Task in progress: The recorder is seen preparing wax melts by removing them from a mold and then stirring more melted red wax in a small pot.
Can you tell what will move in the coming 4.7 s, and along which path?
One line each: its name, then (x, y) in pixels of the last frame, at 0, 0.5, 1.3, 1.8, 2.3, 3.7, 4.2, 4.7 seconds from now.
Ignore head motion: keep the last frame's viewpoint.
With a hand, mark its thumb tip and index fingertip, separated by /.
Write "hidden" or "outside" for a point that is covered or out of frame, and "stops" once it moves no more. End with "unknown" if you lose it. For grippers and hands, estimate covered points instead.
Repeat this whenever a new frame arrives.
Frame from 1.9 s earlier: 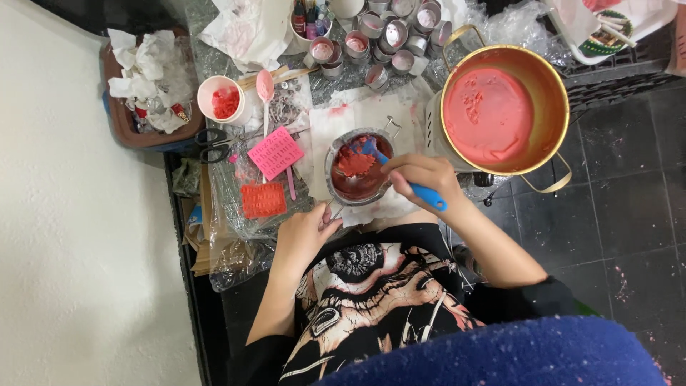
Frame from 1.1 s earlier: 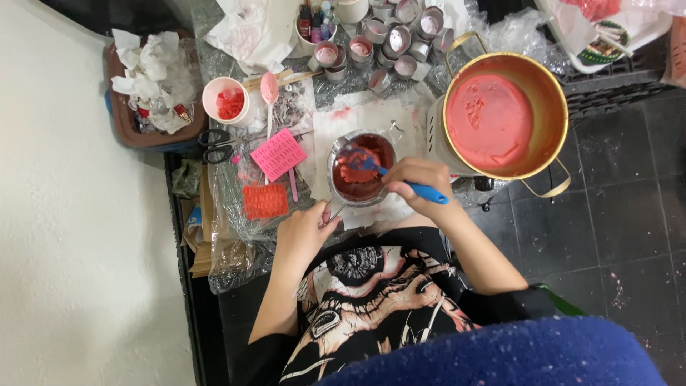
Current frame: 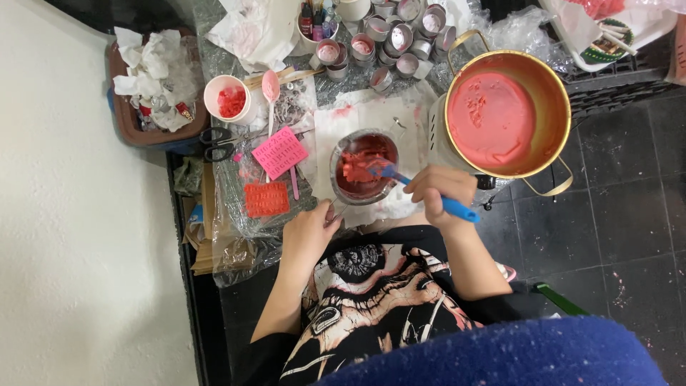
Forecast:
blue spatula: (422, 190) (405, 190) (416, 189) (401, 187) (426, 181) (405, 179) (412, 181) (401, 183)
right hand: (422, 183)/(416, 197) (399, 179)/(396, 192) (419, 170)/(412, 197) (392, 172)/(395, 189) (432, 163)/(426, 190) (422, 167)/(414, 175) (429, 176)/(421, 183) (397, 184)/(396, 180)

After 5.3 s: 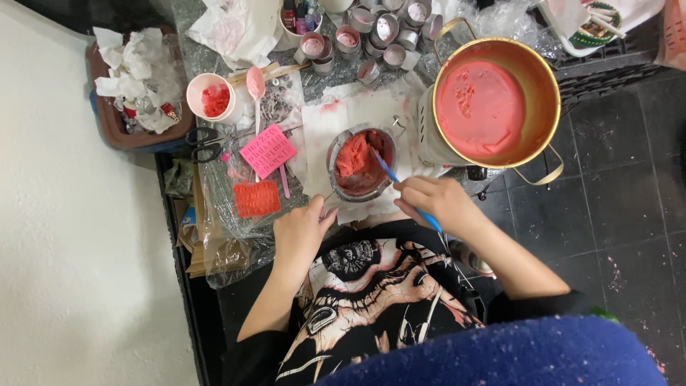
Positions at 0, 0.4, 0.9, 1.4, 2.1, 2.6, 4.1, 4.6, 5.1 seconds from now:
blue spatula: (403, 187) (396, 198) (417, 180) (389, 162) (380, 160) (383, 157) (403, 185) (386, 167) (404, 168)
right hand: (398, 201)/(407, 198) (405, 184)/(399, 200) (434, 173)/(426, 180) (383, 172)/(389, 170) (375, 175)/(370, 163) (388, 164)/(379, 161) (406, 181)/(406, 192) (385, 166)/(382, 171) (414, 165)/(405, 174)

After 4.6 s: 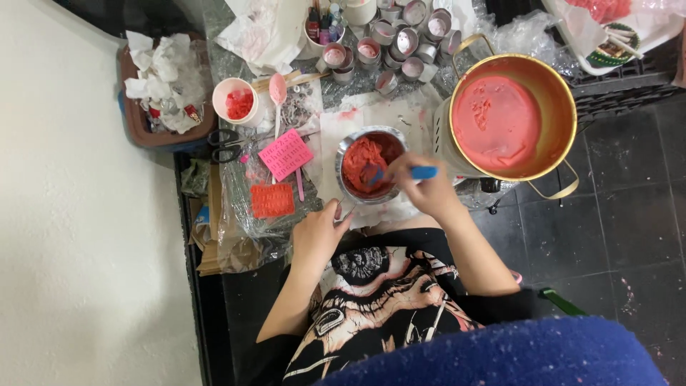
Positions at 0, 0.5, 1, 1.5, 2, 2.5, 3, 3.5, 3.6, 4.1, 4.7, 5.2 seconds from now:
blue spatula: (399, 174) (417, 175) (420, 187) (396, 173) (420, 167) (416, 178) (394, 182) (416, 183) (410, 177) (423, 183) (436, 185) (437, 186)
right hand: (398, 172)/(395, 177) (427, 172)/(418, 181) (425, 177)/(418, 191) (398, 168)/(389, 170) (426, 171)/(426, 165) (419, 166)/(417, 169) (401, 192)/(396, 192) (416, 191)/(423, 196) (407, 188)/(412, 187) (431, 166)/(421, 181) (460, 172)/(446, 185) (446, 181)/(436, 184)

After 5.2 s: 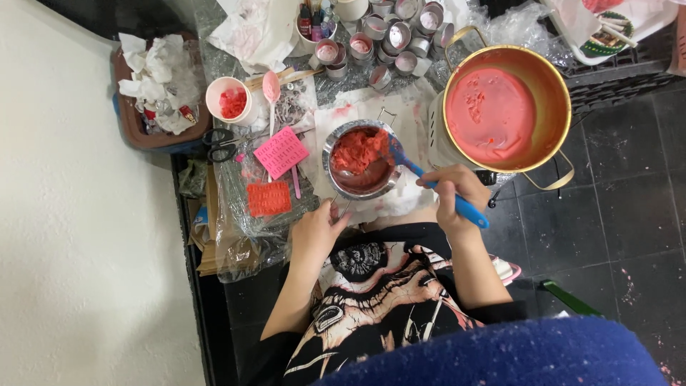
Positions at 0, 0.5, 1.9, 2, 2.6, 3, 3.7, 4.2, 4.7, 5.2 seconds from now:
blue spatula: (434, 183) (408, 193) (401, 189) (400, 189) (423, 192) (401, 189) (407, 192) (404, 187) (407, 179) (397, 184)
right hand: (443, 178)/(433, 182) (405, 196)/(404, 193) (413, 185)/(403, 195) (406, 185)/(396, 189) (430, 187)/(419, 193) (405, 179)/(397, 189) (422, 185)/(412, 200) (417, 176)/(407, 192) (418, 173)/(407, 186) (403, 178)/(394, 184)

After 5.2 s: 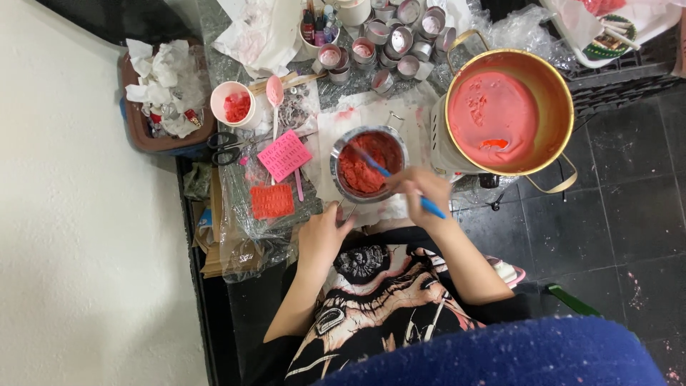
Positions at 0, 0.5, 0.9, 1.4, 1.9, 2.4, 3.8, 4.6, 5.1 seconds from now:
blue spatula: (399, 183) (413, 194) (425, 179) (421, 198) (423, 182) (425, 176) (427, 173) (417, 192) (411, 201)
right hand: (405, 177)/(396, 184) (424, 185)/(415, 200) (425, 175)/(425, 181) (434, 175)/(421, 192) (431, 185)/(426, 191) (423, 185)/(422, 184) (416, 179)/(425, 168) (420, 181)/(425, 190) (417, 194)/(410, 194)

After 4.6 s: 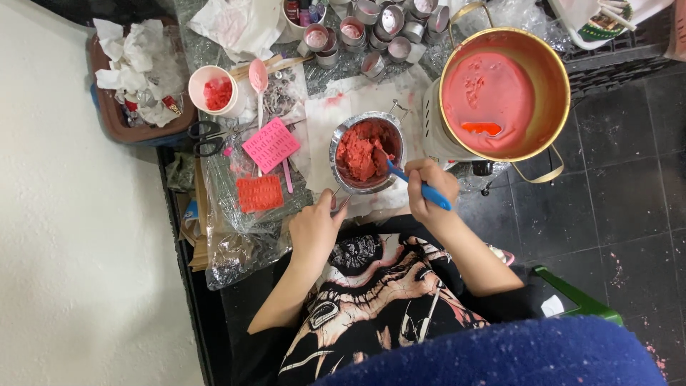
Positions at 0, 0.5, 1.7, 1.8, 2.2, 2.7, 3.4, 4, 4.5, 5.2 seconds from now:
blue spatula: (411, 181) (405, 191) (398, 175) (410, 175) (398, 169) (396, 159) (413, 174) (407, 173) (423, 185) (395, 171)
left hand: (346, 208)/(328, 201) (353, 209)/(335, 208) (350, 208)/(331, 200) (352, 208)/(331, 203) (354, 208)/(333, 206) (355, 210)/(335, 206) (359, 210)/(338, 204) (353, 207)/(331, 207) stops
right hand: (413, 169)/(419, 179) (411, 184)/(404, 184) (394, 170)/(396, 170) (419, 165)/(414, 170) (397, 161)/(399, 163) (387, 150)/(390, 149) (418, 158)/(410, 165) (406, 173)/(403, 178) (425, 182)/(419, 188) (392, 159)/(388, 175)

